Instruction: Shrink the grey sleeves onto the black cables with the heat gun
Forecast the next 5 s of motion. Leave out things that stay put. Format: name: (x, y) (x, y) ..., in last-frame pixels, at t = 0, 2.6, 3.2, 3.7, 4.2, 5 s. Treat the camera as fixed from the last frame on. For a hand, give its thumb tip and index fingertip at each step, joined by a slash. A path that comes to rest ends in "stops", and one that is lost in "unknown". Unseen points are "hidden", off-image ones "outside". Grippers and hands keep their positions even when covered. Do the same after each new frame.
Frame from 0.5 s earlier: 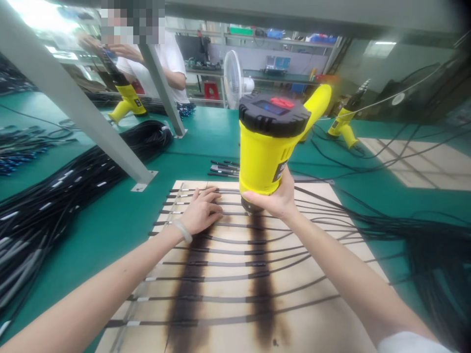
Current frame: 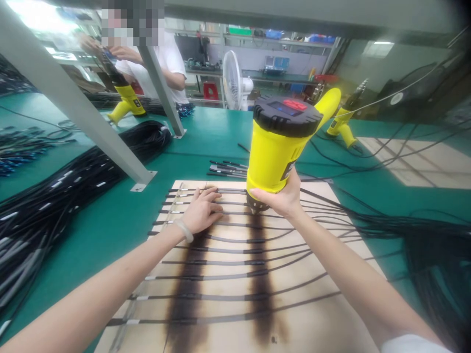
yellow heat gun: (280, 149) (295, 159) (298, 162) (299, 165) (300, 167) (298, 177)
right hand: (250, 194)/(271, 163) (259, 211)/(281, 171) (260, 214)/(280, 181) (262, 215)/(276, 186) (263, 215)/(278, 187) (262, 236)/(283, 182)

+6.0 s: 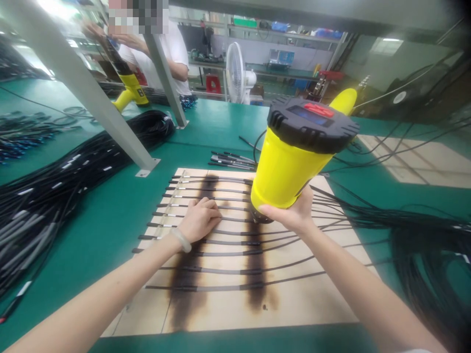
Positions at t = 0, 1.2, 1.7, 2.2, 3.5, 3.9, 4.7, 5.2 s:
yellow heat gun: (296, 160) (297, 153) (290, 161) (291, 171) (295, 169) (295, 170) (305, 182) (305, 181)
left hand: (222, 217)/(220, 221) (220, 222)/(220, 224) (217, 227)/(218, 230) (214, 232)/(216, 235) (217, 233)/(218, 235) (220, 235)/(220, 234) (203, 240)/(205, 241) (214, 239)/(215, 242)
right hand: (258, 209)/(272, 179) (259, 203)/(282, 163) (248, 217)/(266, 184) (253, 226)/(268, 188) (256, 227)/(267, 190) (255, 228)/(267, 191) (261, 244)/(275, 206) (261, 241)/(273, 207)

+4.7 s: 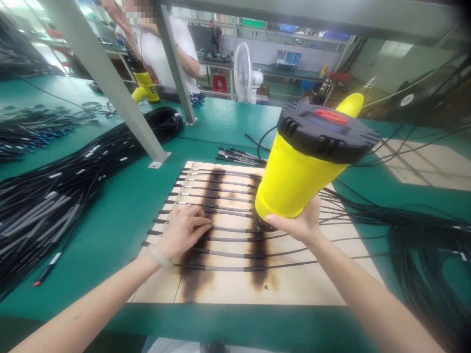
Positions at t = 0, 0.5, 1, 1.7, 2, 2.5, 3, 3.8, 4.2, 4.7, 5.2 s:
yellow heat gun: (305, 167) (305, 167) (307, 167) (307, 166) (293, 174) (319, 177) (316, 174) (313, 177) (311, 170) (315, 174) (308, 205)
left hand: (210, 225)/(211, 226) (220, 225)/(220, 228) (214, 226)/(215, 226) (219, 227)/(219, 227) (219, 224)/(220, 225) (212, 233)/(213, 235) (214, 235)/(215, 237) (215, 235)/(216, 236) (216, 233)/(217, 235) (214, 235)/(216, 237) (212, 245)/(214, 248)
right hand: (265, 220)/(278, 187) (265, 218)/(276, 189) (265, 218)/(279, 189) (265, 220)/(280, 189) (250, 233)/(263, 199) (274, 227)/(290, 198) (272, 228)/(287, 199) (270, 230)/(284, 201) (267, 224)/(282, 194) (272, 228)/(287, 198) (259, 268)/(275, 231)

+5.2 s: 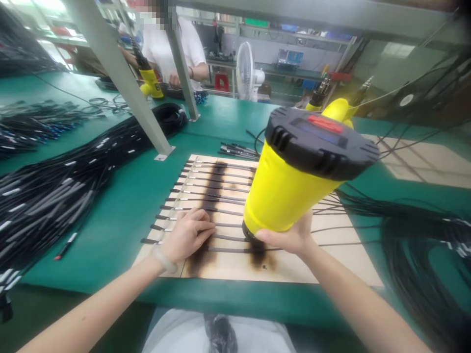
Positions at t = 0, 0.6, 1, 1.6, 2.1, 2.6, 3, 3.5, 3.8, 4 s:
yellow heat gun: (298, 181) (311, 185) (313, 184) (311, 183) (302, 184) (309, 198) (320, 193) (326, 191) stops
left hand: (214, 228)/(216, 231) (209, 234)/(212, 235) (213, 234)/(215, 235) (215, 235)/(216, 237) (217, 238)/(219, 238) (214, 232)/(215, 234) (201, 239)/(205, 241) (205, 238)/(208, 240) stops
right hand: (256, 235)/(270, 203) (268, 233)/(283, 200) (268, 235)/(283, 207) (263, 235)/(277, 211) (256, 239)/(271, 213) (259, 260)/(268, 244) (272, 246)/(285, 214) (274, 246)/(288, 218) (273, 245)/(289, 218) (273, 248)/(291, 220)

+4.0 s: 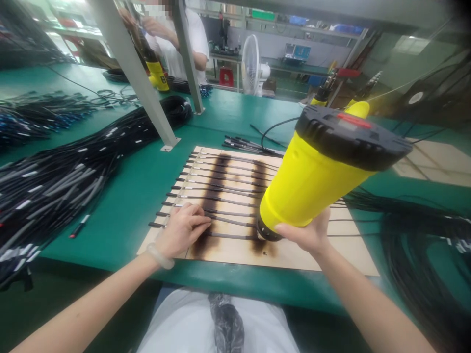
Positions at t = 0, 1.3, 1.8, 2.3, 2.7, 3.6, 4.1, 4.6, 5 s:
yellow heat gun: (322, 173) (324, 160) (320, 153) (326, 170) (316, 150) (308, 147) (309, 177) (154, 179) (92, 163)
left hand: (210, 222)/(212, 225) (211, 217)/(212, 220) (210, 214)/(212, 217) (209, 216)/(211, 218) (209, 215)/(211, 218) (206, 214)/(209, 217) (198, 207)/(200, 189) (169, 190)/(190, 180) (127, 171)/(97, 167)
right hand: (272, 227)/(290, 201) (274, 215)/(290, 185) (272, 202)/(288, 176) (277, 222)/(287, 205) (269, 199)/(287, 174) (268, 193)/(284, 169) (264, 230)/(274, 209) (169, 225)/(178, 169) (298, 182)/(295, 184)

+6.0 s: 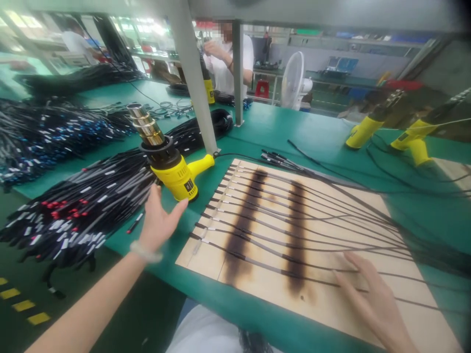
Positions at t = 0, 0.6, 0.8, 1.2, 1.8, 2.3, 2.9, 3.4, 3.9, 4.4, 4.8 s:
bunch of black cables with grey sleeves: (274, 220) (273, 222) (274, 221) (273, 219) (273, 213) (272, 207) (274, 199) (275, 195) (280, 187) (291, 202) (297, 224)
left hand: (186, 202)/(160, 182) (207, 236)/(215, 236) (214, 228)/(227, 218) (215, 218)/(221, 219) (230, 200)/(231, 202) (230, 188)/(233, 190) (236, 176)/(238, 178) (244, 167)/(244, 168) (245, 153)/(249, 157) (245, 158)/(254, 162) (231, 176)/(242, 182)
right hand: (340, 274)/(345, 256) (337, 283)/(341, 257) (333, 276)/(340, 250) (332, 255)/(340, 233) (328, 234)/(335, 217) (327, 228)/(334, 212) (323, 212)/(331, 200) (323, 212)/(331, 199) (314, 217)/(331, 194) (332, 230)/(338, 206) (360, 244)/(354, 230)

